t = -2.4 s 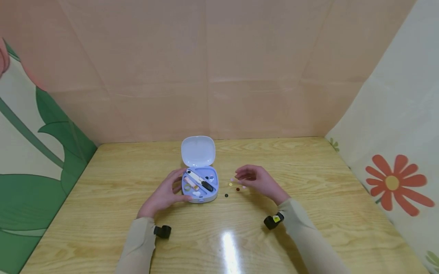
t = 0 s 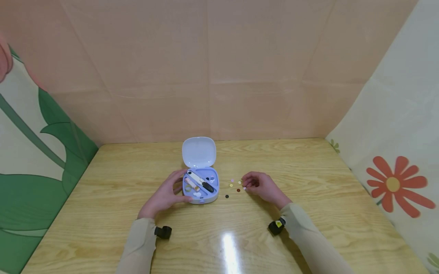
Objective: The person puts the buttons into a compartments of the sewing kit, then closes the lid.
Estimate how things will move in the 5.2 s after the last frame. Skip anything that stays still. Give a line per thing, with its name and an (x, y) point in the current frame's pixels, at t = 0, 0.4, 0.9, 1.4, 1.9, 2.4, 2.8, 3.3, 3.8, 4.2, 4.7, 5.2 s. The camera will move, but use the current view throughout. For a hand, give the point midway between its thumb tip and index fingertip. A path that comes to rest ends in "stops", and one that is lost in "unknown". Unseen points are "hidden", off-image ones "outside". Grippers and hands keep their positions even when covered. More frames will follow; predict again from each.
small pink button: (245, 189) (245, 189) (245, 189) (245, 189) (244, 187) (242, 183) (240, 181) (235, 178) (228, 175) (223, 174) (218, 174) (211, 178)
right hand: (252, 186) (252, 186) (252, 186) (252, 186) (253, 183) (251, 179) (249, 177) (243, 174) (236, 171) (230, 170) (225, 172) (219, 174)

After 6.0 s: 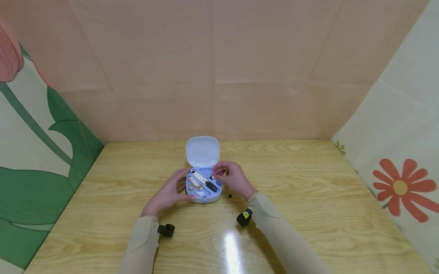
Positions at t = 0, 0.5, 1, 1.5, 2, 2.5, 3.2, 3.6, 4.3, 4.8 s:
right hand: (221, 174) (223, 174) (225, 173) (230, 174) (236, 175) (240, 179) (241, 185) (239, 188) (237, 193) (237, 194)

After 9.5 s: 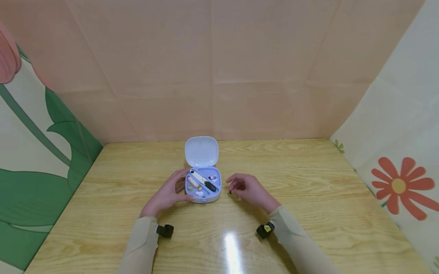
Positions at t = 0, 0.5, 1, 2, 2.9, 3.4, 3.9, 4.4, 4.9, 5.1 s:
small black button: (230, 193) (230, 188) (227, 179) (217, 174) (213, 175) stops
right hand: (238, 188) (238, 184) (236, 176) (226, 171) (222, 173) (227, 173) (231, 172) (239, 172) (247, 172) (249, 173)

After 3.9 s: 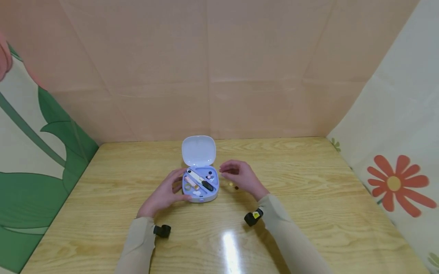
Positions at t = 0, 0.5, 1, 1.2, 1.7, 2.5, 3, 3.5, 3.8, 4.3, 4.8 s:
right hand: (229, 172) (237, 172) (245, 171) (247, 172) (250, 177) (248, 179) stops

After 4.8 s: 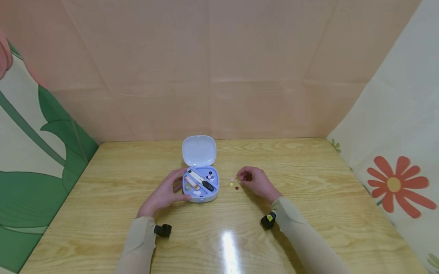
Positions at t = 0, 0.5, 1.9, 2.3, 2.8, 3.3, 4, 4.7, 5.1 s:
small pale yellow button: (239, 182) (238, 181) (225, 177) (220, 178) (216, 178) stops
right hand: (247, 180) (245, 179) (233, 173) (228, 175) (224, 174) (222, 175) (222, 177) (230, 174) (235, 176)

